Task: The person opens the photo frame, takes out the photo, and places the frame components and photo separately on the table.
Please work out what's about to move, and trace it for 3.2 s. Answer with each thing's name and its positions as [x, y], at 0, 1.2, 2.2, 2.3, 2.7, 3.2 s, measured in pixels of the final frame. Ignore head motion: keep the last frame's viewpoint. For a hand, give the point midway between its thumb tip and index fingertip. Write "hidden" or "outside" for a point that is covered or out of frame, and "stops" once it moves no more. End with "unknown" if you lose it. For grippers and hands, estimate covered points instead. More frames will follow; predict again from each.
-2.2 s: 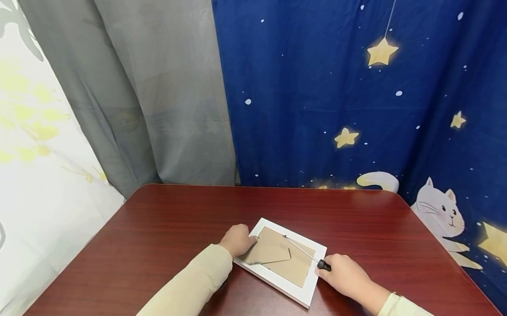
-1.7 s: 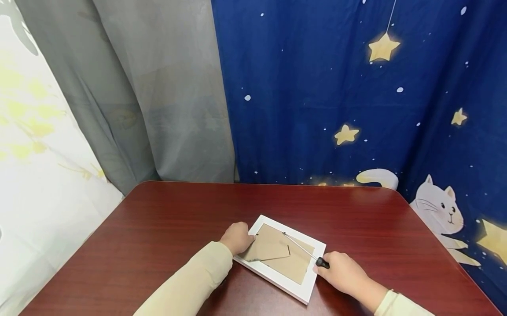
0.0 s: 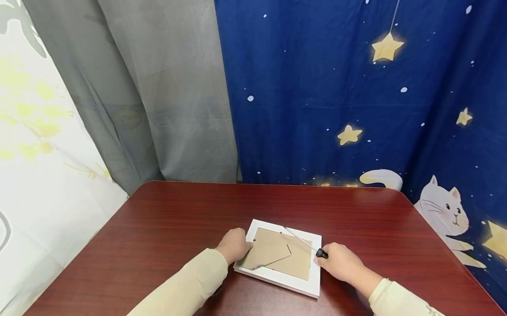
screwdriver with black and yellow handle: [319, 252] [315, 244] [315, 243] [313, 244] [308, 244] [300, 246]
left hand: [243, 244] [241, 251] stops
right hand: [317, 263] [311, 254] [310, 251] [309, 252] [305, 254] [301, 255]

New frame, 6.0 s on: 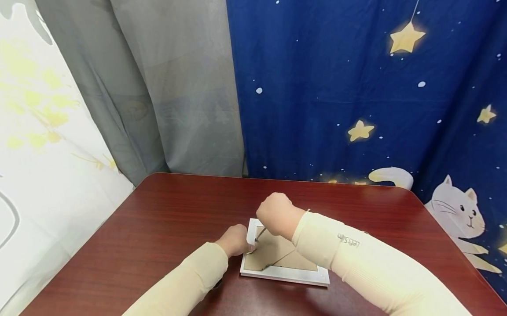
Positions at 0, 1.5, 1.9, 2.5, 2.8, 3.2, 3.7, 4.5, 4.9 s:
white photo frame: hidden [282, 260] [283, 249] stops
screwdriver with black and yellow handle: [264, 228] hidden [263, 225] [282, 232] [287, 236] [297, 240] [315, 246] [345, 251] [359, 253]

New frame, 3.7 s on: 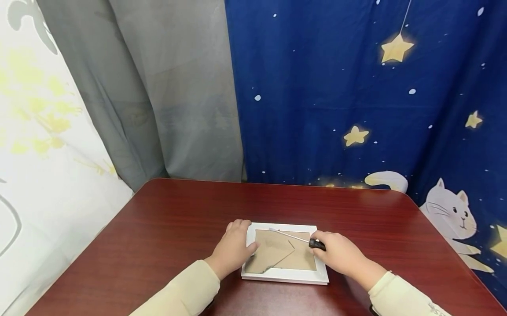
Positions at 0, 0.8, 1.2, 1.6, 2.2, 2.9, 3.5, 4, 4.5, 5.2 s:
screwdriver with black and yellow handle: [313, 242] [342, 248] [356, 250] [368, 253] [380, 256] [380, 258] [380, 258] [381, 259] stops
left hand: [249, 234] [261, 242] [266, 246] [271, 250] [273, 254] [273, 254] [272, 253] [270, 252] [267, 251] [260, 251]
right hand: [307, 248] [333, 254] [347, 255] [359, 257] [371, 260] [371, 262] [372, 263] [372, 261] [363, 252] [331, 246]

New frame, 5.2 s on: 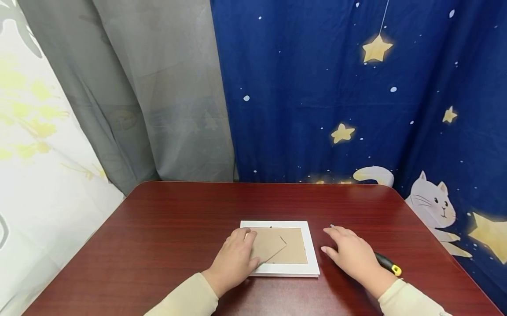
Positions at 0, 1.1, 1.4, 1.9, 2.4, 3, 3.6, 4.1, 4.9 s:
white photo frame: [277, 248] [276, 247] [276, 247] [276, 245] [275, 244] [275, 241] [272, 238] stops
left hand: [252, 247] [237, 246] [236, 246] [234, 248] [233, 247] [233, 244] [233, 236] [247, 244] [249, 238]
right hand: [320, 240] [277, 261] [273, 270] [270, 272] [271, 271] [270, 264] [272, 254] [271, 248] [268, 240]

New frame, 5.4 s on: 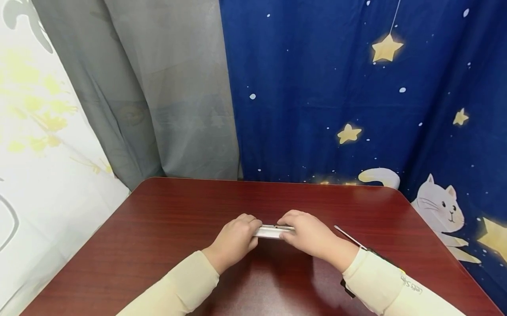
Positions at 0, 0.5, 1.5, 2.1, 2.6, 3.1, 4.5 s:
white photo frame: [277, 232] [280, 227] [281, 223] [274, 216] [275, 218] [271, 225] [265, 236]
left hand: [252, 233] [252, 228] [253, 219] [247, 212] [246, 213] [241, 220] [235, 233]
right hand: [275, 231] [287, 230] [294, 247] [292, 246] [292, 245] [290, 244] [289, 250]

